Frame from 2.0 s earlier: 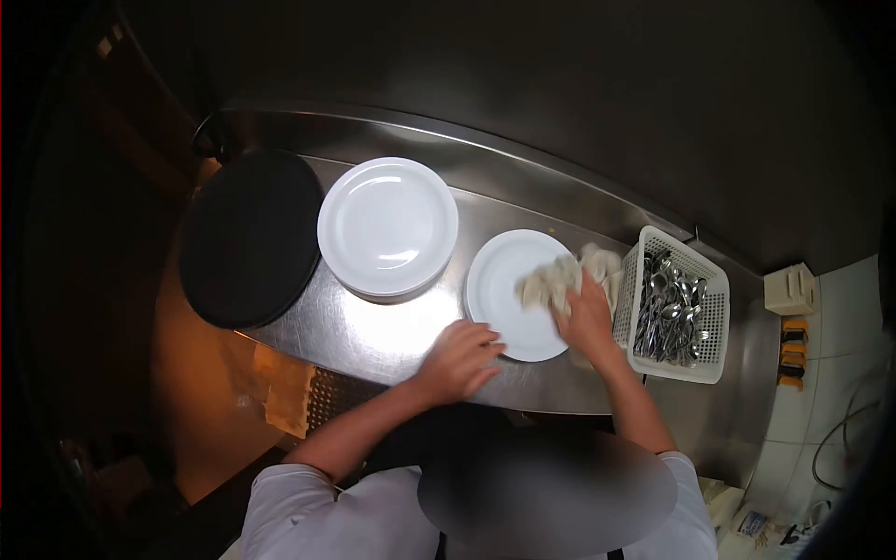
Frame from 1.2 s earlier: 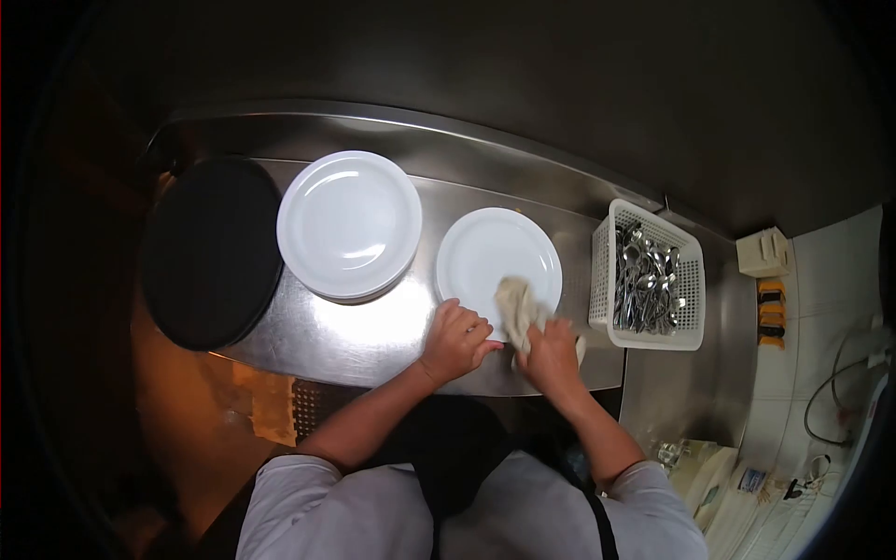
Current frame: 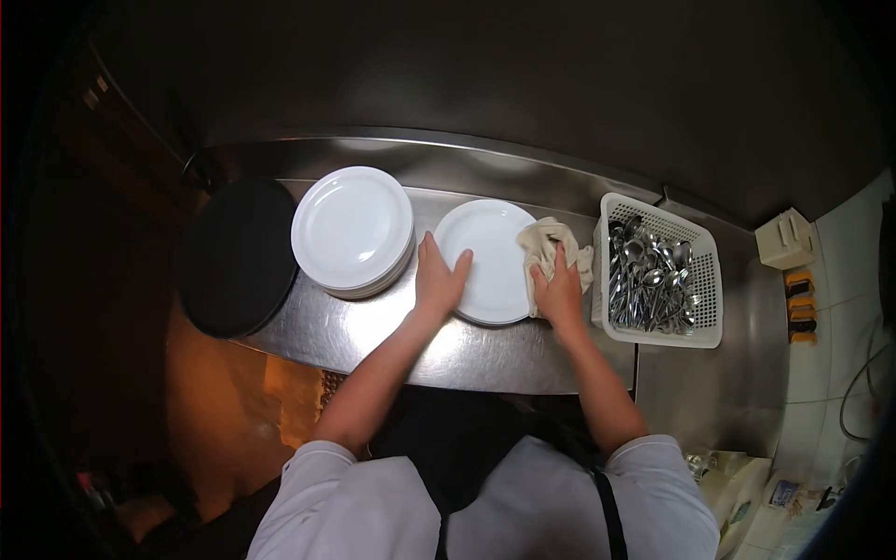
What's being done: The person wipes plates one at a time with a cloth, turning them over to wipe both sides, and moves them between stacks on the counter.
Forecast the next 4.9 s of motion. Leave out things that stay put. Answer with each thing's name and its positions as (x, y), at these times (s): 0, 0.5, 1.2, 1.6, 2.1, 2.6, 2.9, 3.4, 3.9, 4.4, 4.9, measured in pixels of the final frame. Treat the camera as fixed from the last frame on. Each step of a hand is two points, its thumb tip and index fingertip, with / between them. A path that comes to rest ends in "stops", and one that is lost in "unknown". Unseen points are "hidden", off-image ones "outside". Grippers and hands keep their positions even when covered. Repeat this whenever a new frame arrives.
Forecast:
cream cloth: (552, 252) (573, 286) (450, 302) (459, 243) (530, 265) (560, 179) (385, 138) (469, 253) (465, 269) (489, 276) (568, 265)
white plate: (490, 260) (496, 252) (379, 274) (415, 297) (507, 145) (451, 208) (436, 251) (328, 261) (354, 226) stops
left hand: (465, 258)/(428, 234) (450, 198)/(446, 209) (408, 234)/(427, 244) (417, 209)/(431, 224) (391, 93)/(334, 19) (381, 217)/(380, 180) (398, 235)/(398, 200) (291, 287)/(283, 278) (314, 257)/(291, 253) (454, 253)/(441, 227) (472, 220)/(451, 220)
right hand: (530, 272)/(551, 248) (539, 314)/(565, 273) (420, 352)/(422, 306) (434, 289)/(433, 252) (543, 217)/(535, 210) (517, 197)/(528, 169) (399, 200)/(389, 129) (461, 290)/(469, 257) (449, 306)/(469, 283) (451, 319)/(461, 290) (543, 280)/(566, 267)

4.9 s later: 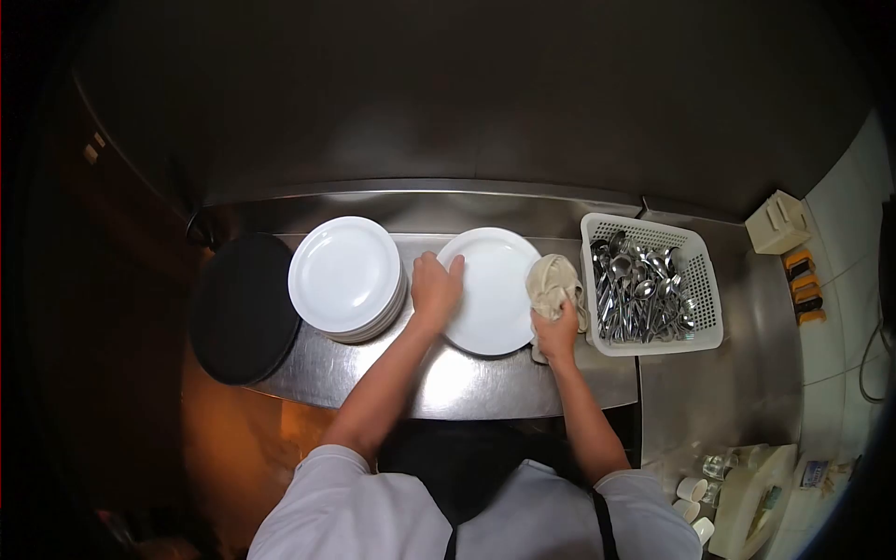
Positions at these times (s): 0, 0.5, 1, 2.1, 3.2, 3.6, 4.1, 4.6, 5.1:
cream cloth: (554, 290) (489, 301) (392, 365) (501, 319) (526, 232) (496, 274) (445, 289) (438, 301) (504, 257)
white plate: (489, 291) (426, 301) (367, 322) (452, 205) (329, 282) (321, 290) (341, 274) stops
left hand: (456, 258)/(437, 260) (451, 260)/(471, 263) (381, 266)/(407, 272) (404, 244)/(396, 220) (296, 304)/(281, 285) (291, 314)/(277, 301) (411, 341)/(386, 314) (482, 365)/(479, 349) (480, 371)/(478, 359)
right hand: (531, 307)/(553, 292) (461, 344)/(469, 305) (376, 427)/(373, 348) (491, 259)/(499, 241) (514, 220)/(523, 199) (488, 256)/(498, 239) (455, 323)/(450, 292) (454, 316)/(446, 293) (506, 286)/(506, 262)

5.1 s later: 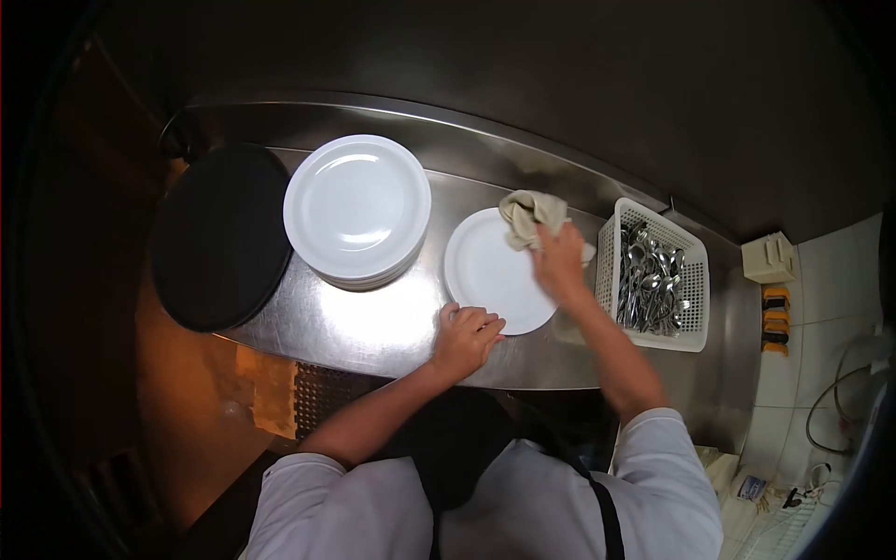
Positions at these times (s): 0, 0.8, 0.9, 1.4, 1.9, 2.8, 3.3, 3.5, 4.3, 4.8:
cream cloth: (538, 221) (521, 238) (468, 266) (561, 274) (582, 244) (499, 326) (545, 240) (561, 246) (397, 163) (604, 212)
white plate: (504, 270) (504, 270) (504, 270) (511, 269) (525, 304) (445, 261) (463, 212) (519, 167) (452, 276) (314, 226)
left hand: (500, 338)/(501, 326) (453, 287)/(440, 269) (448, 272)/(448, 261) (478, 259)/(456, 244) (532, 237)/(533, 250) (430, 222)/(449, 241) (447, 114)/(421, 132) (518, 56)/outside (420, 254)/(439, 223) (269, 242)/(257, 220)
right hand: (533, 251)/(539, 227) (504, 256)/(513, 234) (465, 304)/(464, 279) (547, 276)/(569, 255) (573, 270)/(568, 231) (468, 379)/(506, 281) (479, 286)/(511, 236) (581, 208)/(592, 186) (424, 226)/(401, 156) (622, 188)/(630, 165)

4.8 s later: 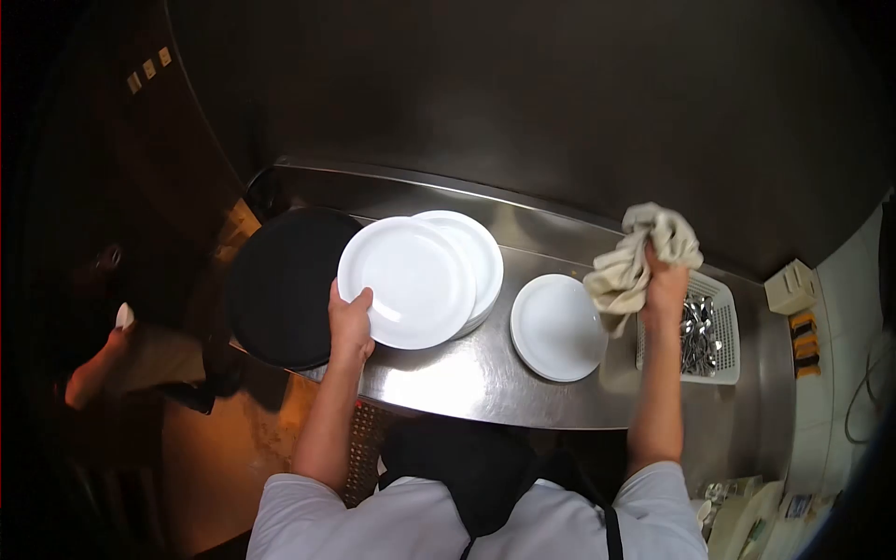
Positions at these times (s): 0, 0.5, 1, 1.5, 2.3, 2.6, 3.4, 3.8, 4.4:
cream cloth: (638, 260) (617, 319) (566, 356) (556, 364) (640, 317) (588, 328) (551, 318) (613, 287) (632, 251)
white plate: (406, 283) (436, 270) (447, 268) stops
white plate: (559, 328) (559, 328) (559, 328) (559, 328) (576, 311) (525, 299) (498, 315) (585, 211) (551, 288)
left hand: (370, 290)/(356, 272) (403, 291)/(376, 279) (554, 369)/(511, 325) (545, 371)/(510, 325) (550, 276)/(539, 282) (559, 285)/(556, 294) (512, 245)/(514, 259) (588, 206)/(538, 148) (538, 293)/(544, 267)
right hand: (650, 240)/(654, 223) (611, 314)/(624, 300) (575, 379)/(570, 354) (565, 392)/(554, 366) (632, 334)/(643, 307) (572, 353)/(577, 325) (523, 332)/(521, 305) (636, 257)/(626, 246) (602, 280)/(606, 244)

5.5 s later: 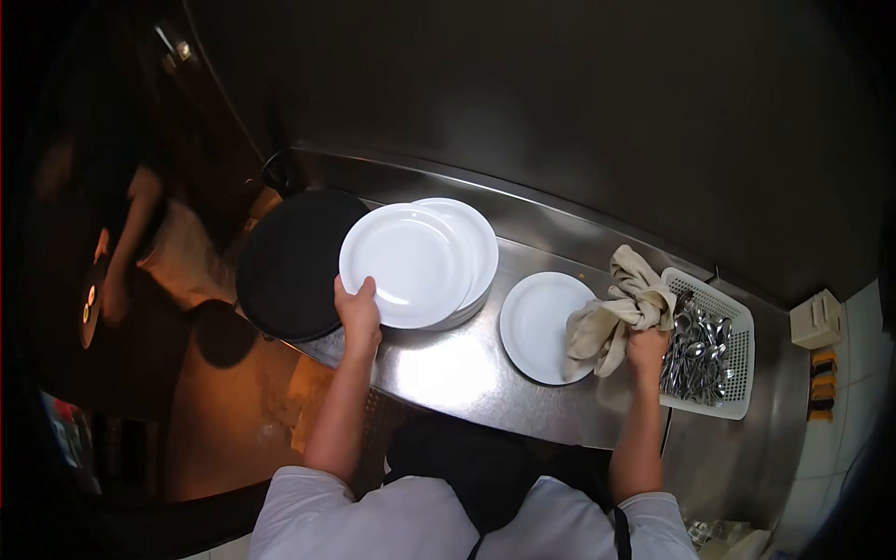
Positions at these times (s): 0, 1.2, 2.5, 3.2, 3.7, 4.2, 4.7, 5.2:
cream cloth: (620, 314) (508, 351) (516, 378) (612, 337) (591, 319) (529, 365) (518, 369) (572, 370)
white plate: (406, 266) (435, 257) stops
white plate: (552, 328) (552, 328) (552, 328) (561, 334) (539, 351) (484, 316) (475, 323) (536, 296)
left hand: (369, 279)/(355, 266) (504, 365)/(488, 326) (473, 335)/(489, 329) (525, 320)/(509, 315) (560, 302)/(562, 314) (492, 285)/(505, 302) (482, 281)/(496, 300) (525, 212)/(509, 228)
right hand: (626, 314)/(635, 297) (518, 392)/(517, 359) (514, 408)/(508, 382) (606, 333)/(622, 316) (585, 328)/(580, 305) (514, 353)/(535, 305) (497, 398)/(517, 349) (537, 383)/(574, 336)

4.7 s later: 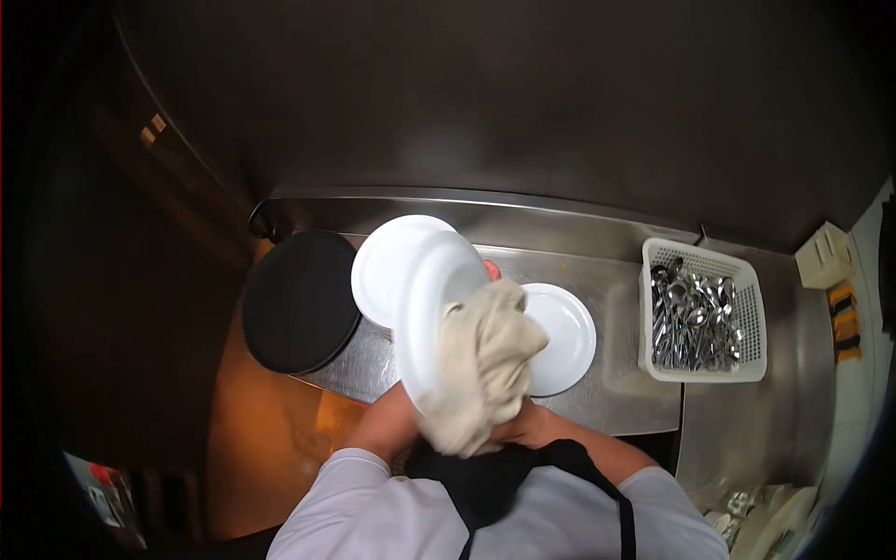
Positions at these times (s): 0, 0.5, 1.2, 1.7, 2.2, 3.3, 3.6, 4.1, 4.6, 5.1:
cream cloth: (483, 364) (537, 357) (578, 270) (435, 294) (603, 287) (492, 319) (560, 312) (561, 336) (500, 388) (592, 320)
white plate: (445, 328) (490, 290) (505, 289) (501, 345) (372, 294) (409, 272) stops
left hand: (451, 288)/(470, 304) (461, 213)/(457, 232) (451, 321)/(463, 278) (476, 338)/(472, 290) (341, 315)/(328, 295) (494, 357)/(479, 321) (488, 367)/(474, 331) (489, 369)/(478, 334) (483, 338)/(483, 335) (495, 342)/(485, 325)
right hand: (468, 395)/(477, 344) (502, 375)/(533, 323) (563, 272)/(570, 244) (464, 302)/(445, 257) (606, 281)/(617, 258) (508, 347)/(501, 308) (567, 340)/(566, 309) (577, 360)/(571, 328) (518, 408)/(500, 378) (587, 341)/(610, 308)

